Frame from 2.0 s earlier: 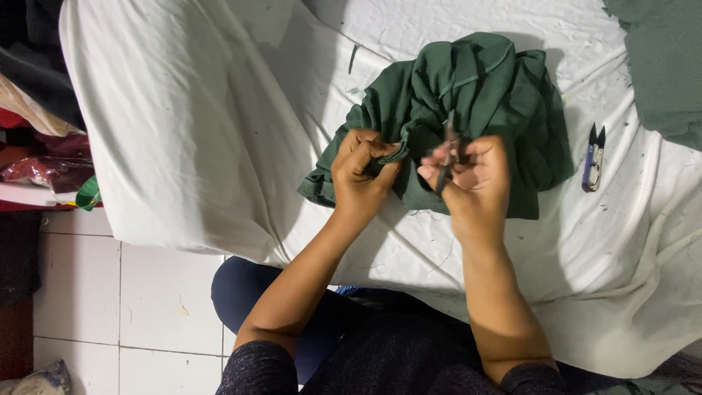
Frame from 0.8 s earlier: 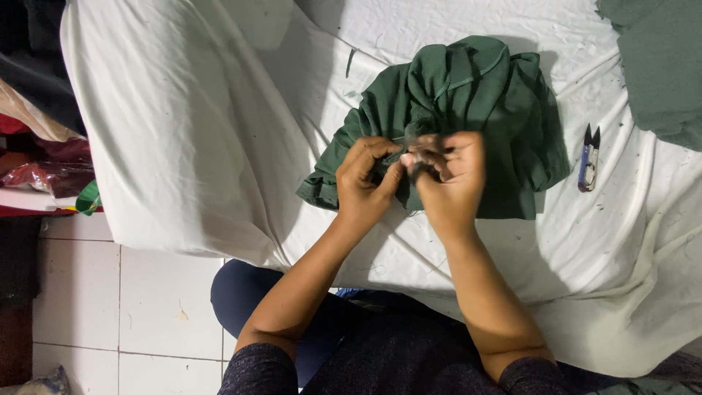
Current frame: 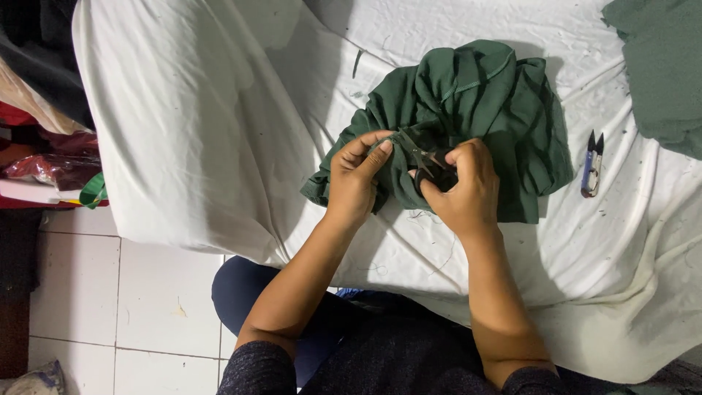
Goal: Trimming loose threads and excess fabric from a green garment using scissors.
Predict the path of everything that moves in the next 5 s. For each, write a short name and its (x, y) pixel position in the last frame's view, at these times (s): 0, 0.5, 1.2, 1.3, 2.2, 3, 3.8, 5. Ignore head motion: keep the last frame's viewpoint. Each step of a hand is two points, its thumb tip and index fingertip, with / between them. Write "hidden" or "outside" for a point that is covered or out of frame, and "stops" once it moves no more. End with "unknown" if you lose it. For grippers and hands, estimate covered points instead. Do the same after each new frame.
dark green garment: (461, 121) (460, 122) (460, 122) (460, 122) (459, 121) (459, 122) (461, 125) (422, 109)
black-handled scissors: (423, 160) (427, 159) (421, 159) (421, 159) (424, 167) (452, 160) (488, 96) (474, 158)
left hand: (392, 141)/(393, 130) (387, 144)/(390, 134) (390, 141)/(391, 133) (390, 141)/(390, 133) (395, 147)/(391, 141) (395, 150)/(394, 147) (393, 170)/(389, 124) (397, 155)/(395, 163)
right hand: (426, 170)/(450, 166) (438, 169)/(453, 171) (429, 171)/(451, 169) (428, 169)/(450, 170) (422, 180)/(455, 179) (439, 173)/(472, 180) (454, 106)/(474, 113) (442, 164)/(462, 173)

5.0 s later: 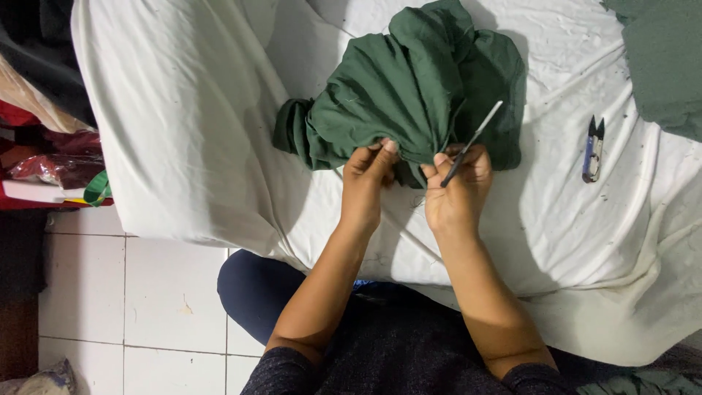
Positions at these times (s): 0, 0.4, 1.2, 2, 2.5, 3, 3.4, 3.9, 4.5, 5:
black-handled scissors: (469, 145) (458, 148) (467, 154) (473, 145) (443, 138) (445, 139) (445, 141) (451, 138) (410, 199) (404, 190)
left hand: (393, 143)/(391, 152) (387, 146)/(378, 161) (382, 151)/(374, 154) (387, 162)/(370, 158) (370, 157)/(365, 155) (381, 155)/(375, 151) (384, 156)/(386, 158) (383, 156)/(385, 159) (374, 152)/(378, 156) (374, 151)/(378, 156)
right hand: (438, 152)/(458, 160) (433, 152)/(458, 163) (446, 142)/(477, 160) (447, 141)/(472, 156) (425, 144)/(454, 153) (427, 146)/(454, 156) (426, 145)/(452, 156) (429, 144)/(457, 153) (404, 215)/(416, 221) (397, 203)/(412, 212)

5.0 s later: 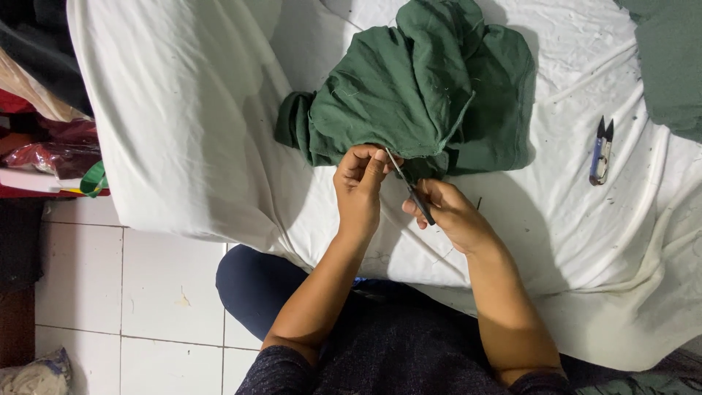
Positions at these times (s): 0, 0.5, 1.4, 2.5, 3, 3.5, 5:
black-handled scissors: (411, 190) (449, 185) (498, 107) (517, 101) (453, 86) (473, 98) (487, 101)
left hand: (382, 149)/(386, 155) (363, 149)/(377, 178) (391, 140)/(384, 137) (352, 151)/(359, 174) (419, 96)/(408, 89) (443, 179)/(432, 192) (397, 125)/(396, 114)
right hand: (404, 203)/(419, 212) (425, 192)/(437, 179) (474, 103)/(504, 104) (492, 107)/(515, 120) (441, 106)/(466, 104) (448, 113)/(480, 116) (468, 111)/(505, 111)

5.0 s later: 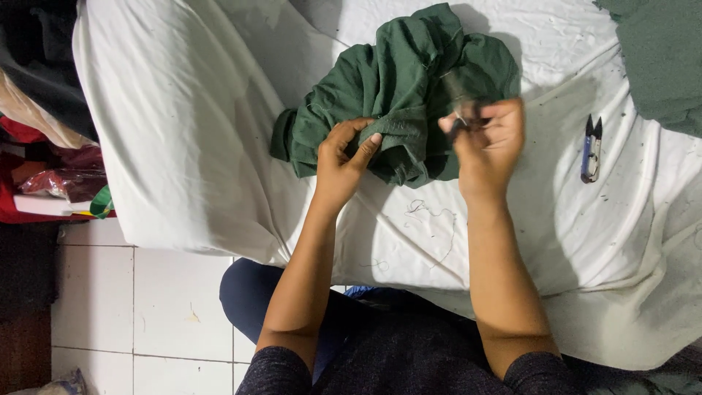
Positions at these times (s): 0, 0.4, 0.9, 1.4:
black-handled scissors: (461, 106) (413, 106) (403, 122) (397, 138)
left hand: (378, 134)/(376, 124) (377, 137)/(380, 131) (398, 134)/(393, 125) (405, 133)/(399, 132)
right hand: (444, 117)/(479, 114) (403, 119)/(431, 109) (405, 130)/(433, 121) (403, 152)/(423, 136)

